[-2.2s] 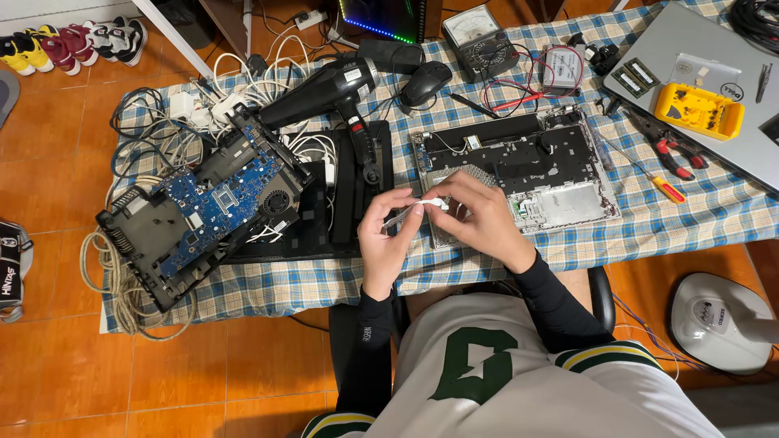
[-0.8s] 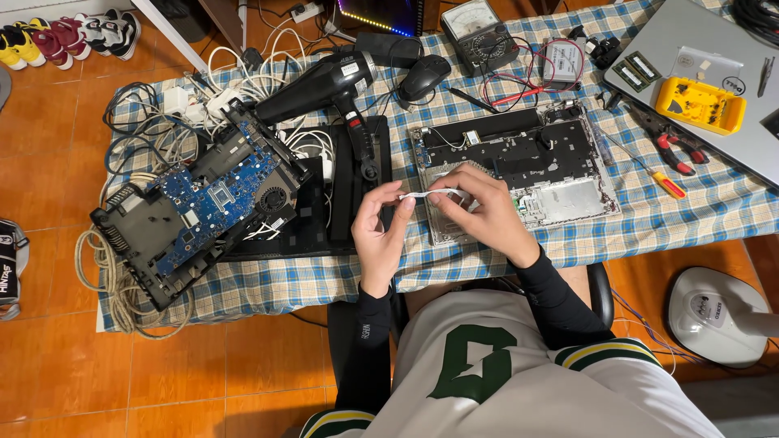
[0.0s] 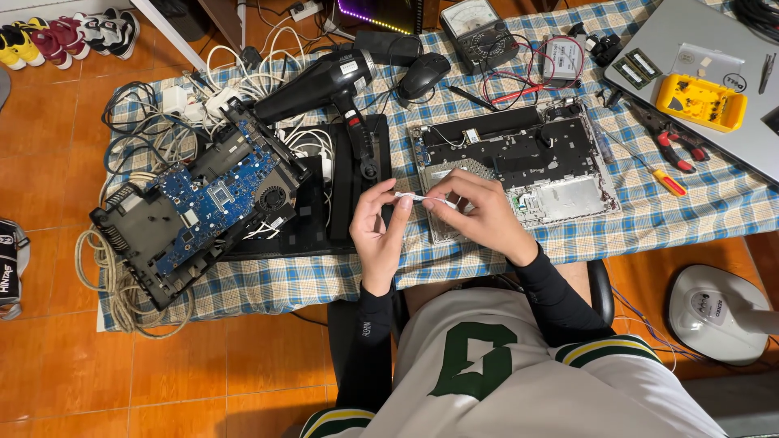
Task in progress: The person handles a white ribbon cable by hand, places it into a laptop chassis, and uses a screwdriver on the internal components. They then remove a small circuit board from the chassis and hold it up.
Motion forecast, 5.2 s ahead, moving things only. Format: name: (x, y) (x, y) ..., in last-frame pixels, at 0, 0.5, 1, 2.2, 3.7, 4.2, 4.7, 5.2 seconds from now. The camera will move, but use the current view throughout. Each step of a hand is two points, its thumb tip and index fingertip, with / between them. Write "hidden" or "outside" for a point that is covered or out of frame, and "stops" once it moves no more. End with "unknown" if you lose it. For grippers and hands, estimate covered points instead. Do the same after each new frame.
white ribbon cable: (421, 197) (469, 143) (515, 71) (467, 116) stops
left hand: (407, 202)/(395, 182) (397, 203)/(385, 188) (422, 172)/(426, 170) (476, 153)/(467, 147) (468, 147)/(457, 143) (461, 151)/(462, 139) (463, 151)/(464, 144) (452, 160)/(467, 146)
right hand: (428, 206)/(431, 198) (491, 150)/(487, 140) (530, 75)/(525, 63) (496, 122)/(483, 112) (568, 115)/(558, 105) (566, 124)/(554, 113) (565, 132)/(553, 121) (568, 126)/(556, 114)

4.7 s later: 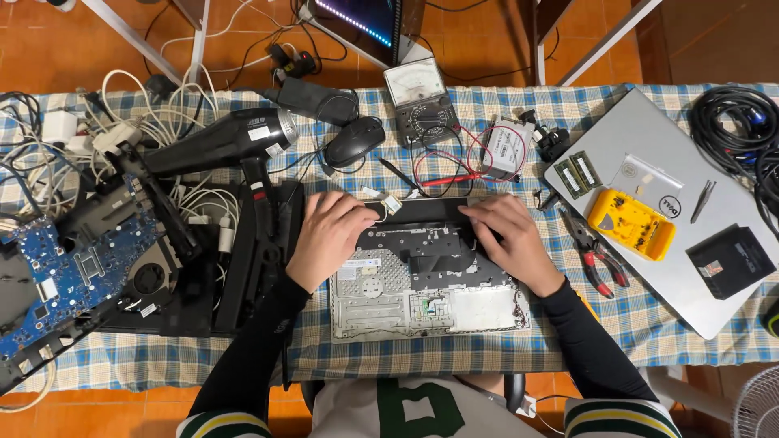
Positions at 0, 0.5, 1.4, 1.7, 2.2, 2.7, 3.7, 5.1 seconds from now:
left hand: (371, 223)/(372, 217) (358, 231)/(375, 220) (345, 264)/(342, 208) (344, 260)/(342, 208) (341, 253)/(341, 210) (337, 255)/(343, 209) (336, 252)/(346, 213) (349, 261)/(347, 217)
right hand: (476, 223)/(465, 210) (478, 221)/(467, 207) (468, 219)/(456, 205) stops

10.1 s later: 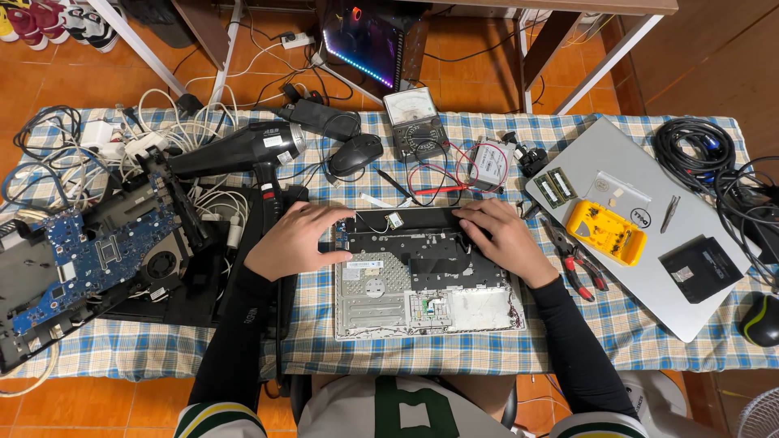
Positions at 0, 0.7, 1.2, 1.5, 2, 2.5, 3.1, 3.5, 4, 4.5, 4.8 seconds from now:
screwdriver with red and yellow handle: hidden hidden hidden hidden hidden hidden hidden (567, 298) (567, 298) (565, 298) (592, 293)
right hand: (462, 226)/(457, 213) (469, 224)/(464, 211) (470, 224)/(464, 211) (470, 224)/(464, 211) (470, 225)/(464, 212) (470, 225)/(464, 212) (471, 225)/(466, 213) (506, 232)/(504, 217) (549, 297)/(566, 278) (579, 311)/(585, 306) (608, 300)/(616, 301)

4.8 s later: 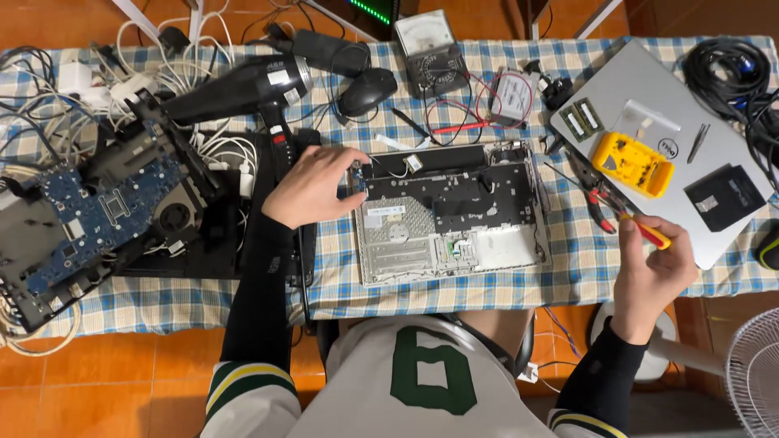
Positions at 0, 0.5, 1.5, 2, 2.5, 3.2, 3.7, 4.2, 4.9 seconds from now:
screwdriver with red and yellow handle: (621, 214) (584, 209) hidden hidden (536, 215) stops
black multimeter probe: (413, 125) (413, 125) (413, 125) (389, 106) (328, 140) (342, 152) (339, 149) (341, 150) (347, 154)
red multimeter probe: (459, 128) (459, 128) (459, 128) (437, 127) (487, 135) (470, 185) (463, 189) (462, 190) (455, 192)
left hand: (361, 198)/(363, 161) (359, 199)/(359, 162) (384, 123)/(390, 113) (371, 123)/(374, 110) (331, 146)/(345, 136) (356, 166)/(359, 154) (348, 158)/(351, 140) (349, 160)/(353, 149) (353, 161)/(359, 149)
right hand: (628, 224)/(635, 225) (577, 216)/(589, 223) (538, 182)/(541, 174) (450, 129)/(453, 120) (477, 154)/(466, 150) (442, 189)/(446, 182) (443, 190)/(435, 181) (440, 191)/(435, 184) (433, 194)/(426, 187)

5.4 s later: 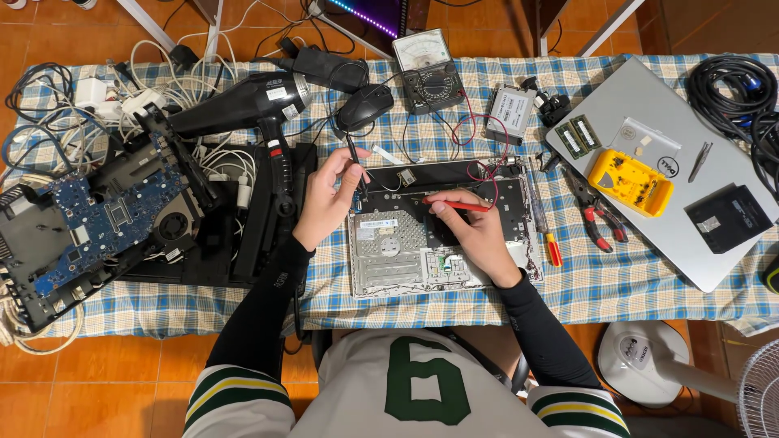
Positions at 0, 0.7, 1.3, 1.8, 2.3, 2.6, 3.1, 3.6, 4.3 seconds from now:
red multimeter probe: (459, 204) (434, 216) (395, 209) (392, 213) (392, 218) stops
right hand: (436, 209)/(430, 200) (418, 218)/(408, 207) (381, 214)/(373, 199) (377, 220)/(369, 204) (377, 223)/(370, 209) stops

